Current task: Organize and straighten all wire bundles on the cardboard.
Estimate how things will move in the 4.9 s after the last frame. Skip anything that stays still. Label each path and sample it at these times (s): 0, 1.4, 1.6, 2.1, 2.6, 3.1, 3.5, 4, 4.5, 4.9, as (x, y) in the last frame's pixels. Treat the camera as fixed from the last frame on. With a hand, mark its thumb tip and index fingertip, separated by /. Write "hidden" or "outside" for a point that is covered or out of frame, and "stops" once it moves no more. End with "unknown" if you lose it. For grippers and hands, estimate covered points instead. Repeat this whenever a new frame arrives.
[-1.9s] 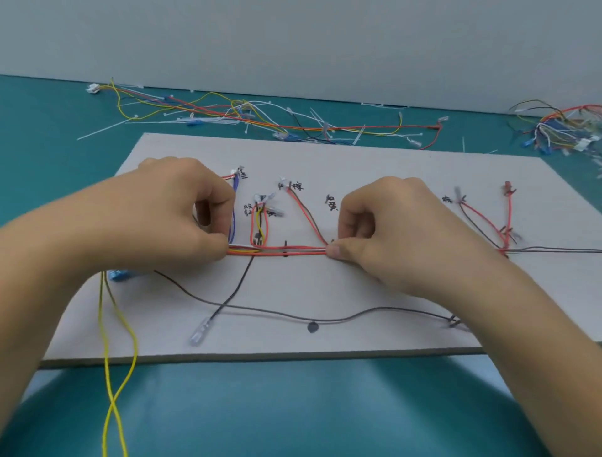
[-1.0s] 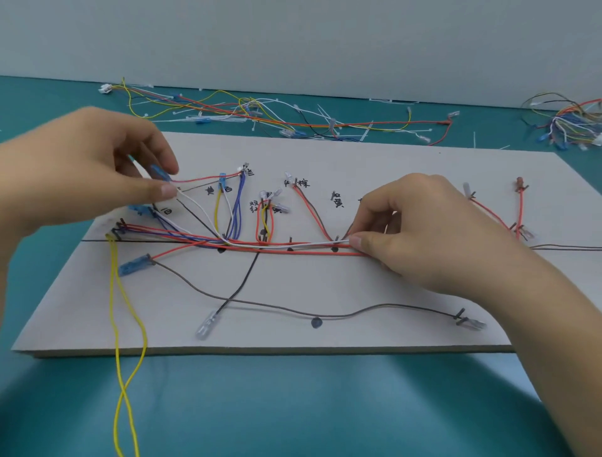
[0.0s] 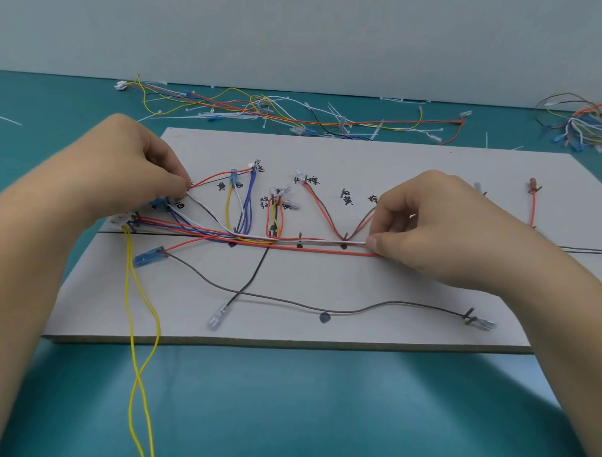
white wire: (303, 240) (322, 242) (325, 243) (332, 242) (313, 244) (309, 239) stops
left hand: (184, 187)/(198, 176) (297, 234)/(304, 236) (306, 239)/(308, 242) (310, 239)/(299, 240) (193, 162)/(201, 153) (176, 178)/(190, 172) (180, 183)/(201, 173) (185, 191)/(196, 172) (181, 188)/(206, 173) (175, 177)/(220, 173)
right hand: (373, 236)/(376, 245) (387, 238)/(402, 242) (389, 239)/(403, 241) (413, 229)/(419, 225) (411, 231)/(412, 228) (408, 231)/(409, 226) (421, 232)/(414, 214) (419, 247)/(431, 235) stops

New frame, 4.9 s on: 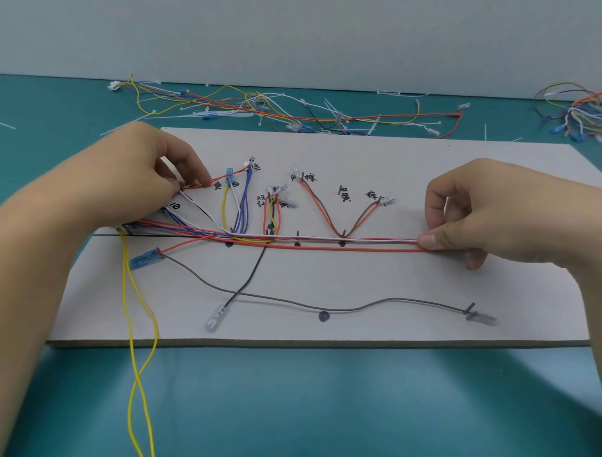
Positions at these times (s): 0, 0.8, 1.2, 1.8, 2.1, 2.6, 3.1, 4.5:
white wire: (305, 238) (305, 239) (305, 238) (306, 238) (322, 239) (324, 238) (283, 229) (240, 228)
left hand: (170, 178)/(215, 172) (165, 185)/(229, 177) (146, 156)/(176, 139) (189, 165)/(209, 148) (305, 234)/(306, 227) (300, 235)/(293, 237) (252, 227)/(255, 217) (371, 229)/(379, 230)
right hand: (415, 242)/(426, 230) (413, 243)/(424, 230) (423, 243)/(427, 232) (430, 240)/(435, 227) (426, 240)/(433, 228) (425, 237)/(425, 234) (399, 226)/(391, 222) (390, 212)/(382, 204)

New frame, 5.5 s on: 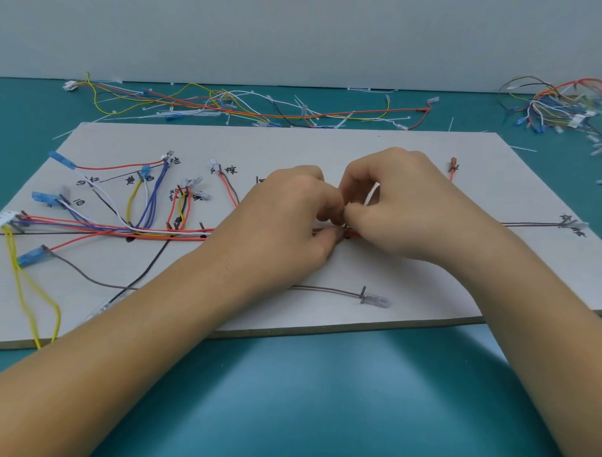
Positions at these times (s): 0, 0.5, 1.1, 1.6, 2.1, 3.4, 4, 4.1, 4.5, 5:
white wire: (199, 233) (265, 239) (283, 236) (397, 244) (303, 240) (303, 239) (302, 237) (302, 237) (299, 224) (296, 222)
left hand: (340, 225)/(339, 225) (254, 217)/(256, 207) (256, 224)/(264, 227) (361, 233)/(360, 234) (203, 165)/(214, 171) (192, 181)/(203, 177) (191, 172)/(200, 176) (191, 169)/(199, 176) (192, 155)/(194, 173) (198, 168)/(191, 190)
right hand: (349, 208)/(340, 211) (351, 205)/(351, 216) (364, 211)/(367, 216) (437, 204)/(427, 208) (331, 219)/(328, 224) (325, 228)/(328, 236) (324, 227)/(326, 235) (323, 227)/(326, 236) (324, 226)/(333, 240) (321, 234)/(333, 241)

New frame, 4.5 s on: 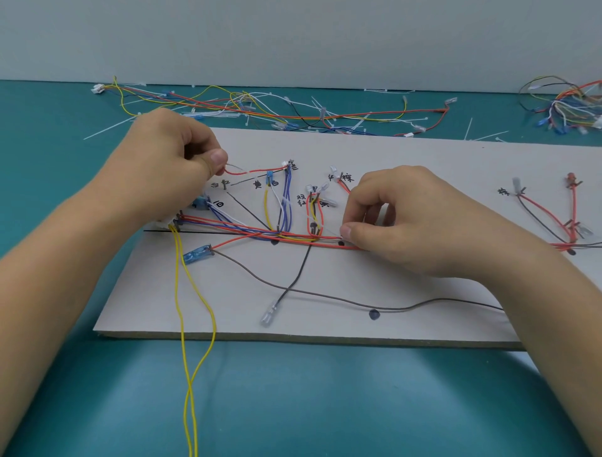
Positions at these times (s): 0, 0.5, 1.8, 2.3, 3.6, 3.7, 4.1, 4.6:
white wire: (320, 223) (317, 221) (304, 221) (306, 211) (315, 183) (312, 185) (288, 213) (293, 213)
left hand: (217, 155)/(219, 173) (222, 167)/(214, 189) (219, 179)/(234, 179) (219, 179)/(233, 184) stops
right hand: (345, 225)/(354, 239) (342, 232)/(354, 239) (328, 232)/(322, 231) (331, 219)/(326, 217) (346, 189)/(346, 198) (338, 200)/(339, 209) (310, 220)/(301, 218) (309, 221)/(277, 199)

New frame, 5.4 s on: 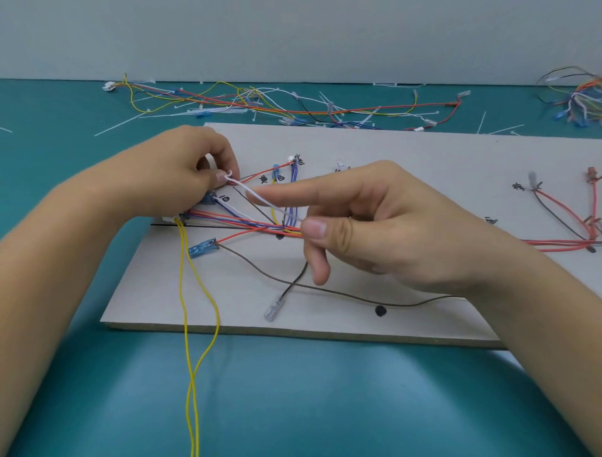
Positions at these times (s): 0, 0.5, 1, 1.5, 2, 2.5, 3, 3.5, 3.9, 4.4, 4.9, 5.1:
white wire: (290, 215) (296, 221) (299, 230) (329, 222) (334, 225) (336, 233) (338, 233) (346, 234) (406, 232) (423, 226) (383, 207) (351, 208)
left hand: (225, 172)/(233, 179) (222, 179)/(230, 176) (216, 175)/(224, 163) (225, 185)/(229, 181) (220, 182)/(247, 181) (214, 183)/(253, 194) (214, 171)/(247, 163) (239, 147)/(268, 148) (391, 223)/(385, 223) (390, 225)/(393, 228) (335, 206)/(339, 214) (308, 201)/(314, 207)
right hand: (304, 221)/(258, 187) (316, 223)/(275, 214) (320, 230)/(287, 230) (390, 230)/(377, 244) (397, 249)/(405, 247) (397, 244)/(400, 245) (397, 234)/(408, 234) (386, 236)/(421, 225) (410, 221)/(423, 221) (453, 214)/(457, 209) (428, 210)/(439, 205) (420, 213)/(417, 214)

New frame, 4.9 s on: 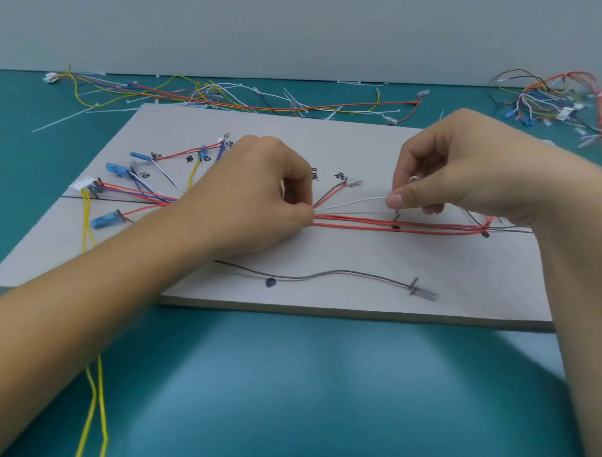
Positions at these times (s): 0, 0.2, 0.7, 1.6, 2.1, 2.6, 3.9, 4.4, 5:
white wire: (339, 205) (308, 207) (302, 213) (300, 217) (299, 216) (299, 218) (284, 222) stops
left hand: (294, 205)/(299, 213) (267, 200)/(273, 207) (260, 205)/(268, 213) (264, 207)/(269, 214) (264, 206)/(269, 212) (265, 206)/(270, 208) (239, 166)/(278, 171) (95, 279)/(114, 255) (110, 318)/(129, 283)
right hand: (385, 207)/(395, 202) (378, 210)/(375, 211) (373, 215)/(375, 212) (369, 202)/(363, 195) (380, 200)/(369, 207) (364, 197)/(365, 206) (361, 180)/(356, 188) (324, 200)/(317, 212) (323, 199)/(314, 210)

